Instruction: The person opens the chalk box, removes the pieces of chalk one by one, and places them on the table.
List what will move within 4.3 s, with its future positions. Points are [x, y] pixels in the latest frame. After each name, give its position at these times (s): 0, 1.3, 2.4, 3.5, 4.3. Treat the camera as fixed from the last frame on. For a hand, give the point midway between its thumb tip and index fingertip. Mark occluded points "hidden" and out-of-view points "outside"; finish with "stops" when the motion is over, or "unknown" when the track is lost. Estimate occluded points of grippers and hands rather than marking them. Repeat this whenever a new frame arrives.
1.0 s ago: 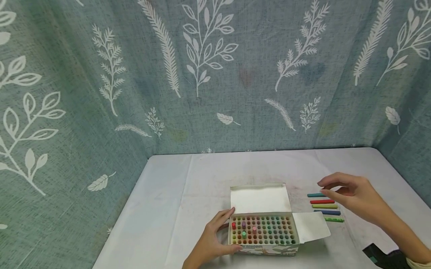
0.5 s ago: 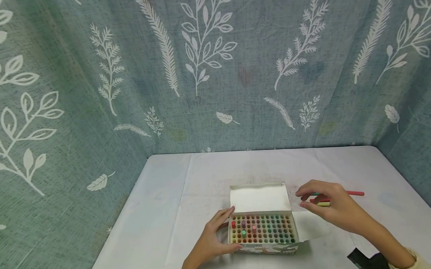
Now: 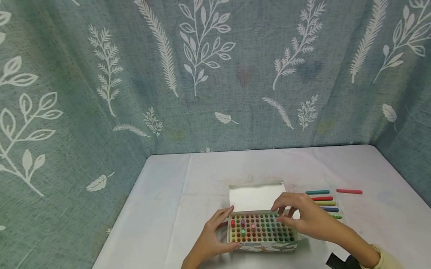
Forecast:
light pink chalk stick: [253, 227] [253, 224] [269, 216] [302, 199] [329, 191]
right hand: [265, 217] [242, 229] [267, 212] [306, 193] [333, 186]

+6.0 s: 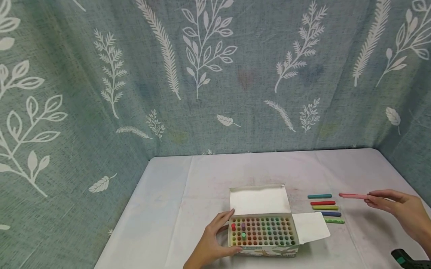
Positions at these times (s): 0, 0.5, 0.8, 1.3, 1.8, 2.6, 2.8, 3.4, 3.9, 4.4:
light pink chalk stick: [355, 197] [356, 201] [355, 202] [355, 202] [358, 205] stops
right hand: [356, 194] [361, 198] [360, 199] [361, 200] [346, 192] [301, 198] [290, 203] [257, 218] [238, 228] [231, 229]

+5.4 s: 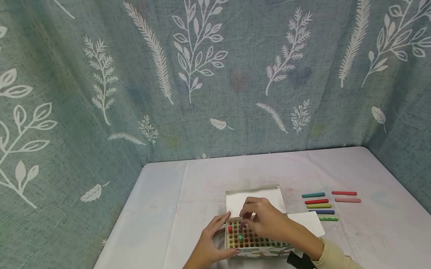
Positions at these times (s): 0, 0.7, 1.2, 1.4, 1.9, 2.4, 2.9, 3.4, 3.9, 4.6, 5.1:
purple chalk stick: [244, 225] [257, 215] [271, 212] [278, 210] [295, 205] [311, 202] [324, 200] [335, 199] [343, 199] [351, 202] [351, 206]
right hand: [233, 220] [254, 212] [270, 208] [279, 206] [298, 202] [315, 198] [329, 196] [340, 195] [346, 194] [352, 200] [355, 203]

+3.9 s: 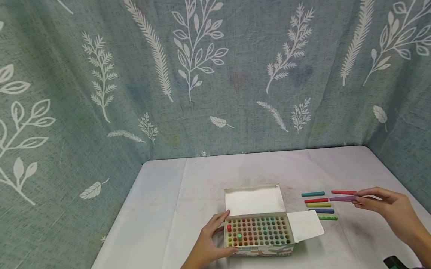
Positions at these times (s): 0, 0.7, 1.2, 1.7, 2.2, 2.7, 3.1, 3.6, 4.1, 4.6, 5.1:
purple chalk stick: [343, 199] [351, 201] [350, 205] [350, 205] [354, 208] stops
right hand: [346, 194] [352, 200] [355, 203] [355, 200] [335, 191] [307, 195] [284, 207] [261, 221] [238, 233] [230, 240] [229, 239]

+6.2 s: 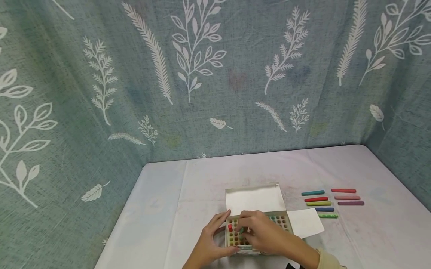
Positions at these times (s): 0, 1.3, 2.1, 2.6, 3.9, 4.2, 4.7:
mint green chalk stick: [242, 230] [265, 219] [293, 206] [313, 201] [339, 201] [344, 203] [350, 204]
right hand: [230, 233] [263, 213] [296, 200] [315, 196] [342, 196] [346, 199] [352, 203]

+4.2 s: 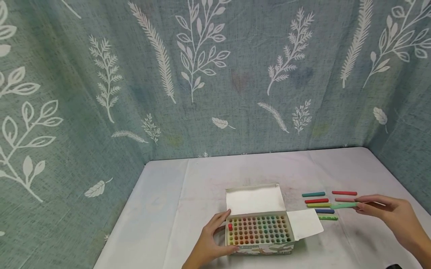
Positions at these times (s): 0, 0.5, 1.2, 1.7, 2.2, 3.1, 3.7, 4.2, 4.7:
mint green chalk stick: [344, 205] [348, 205] [352, 207] stops
right hand: [347, 201] [353, 205] [363, 206] [361, 207] [361, 207] [324, 193] [293, 204] [268, 214] [247, 222]

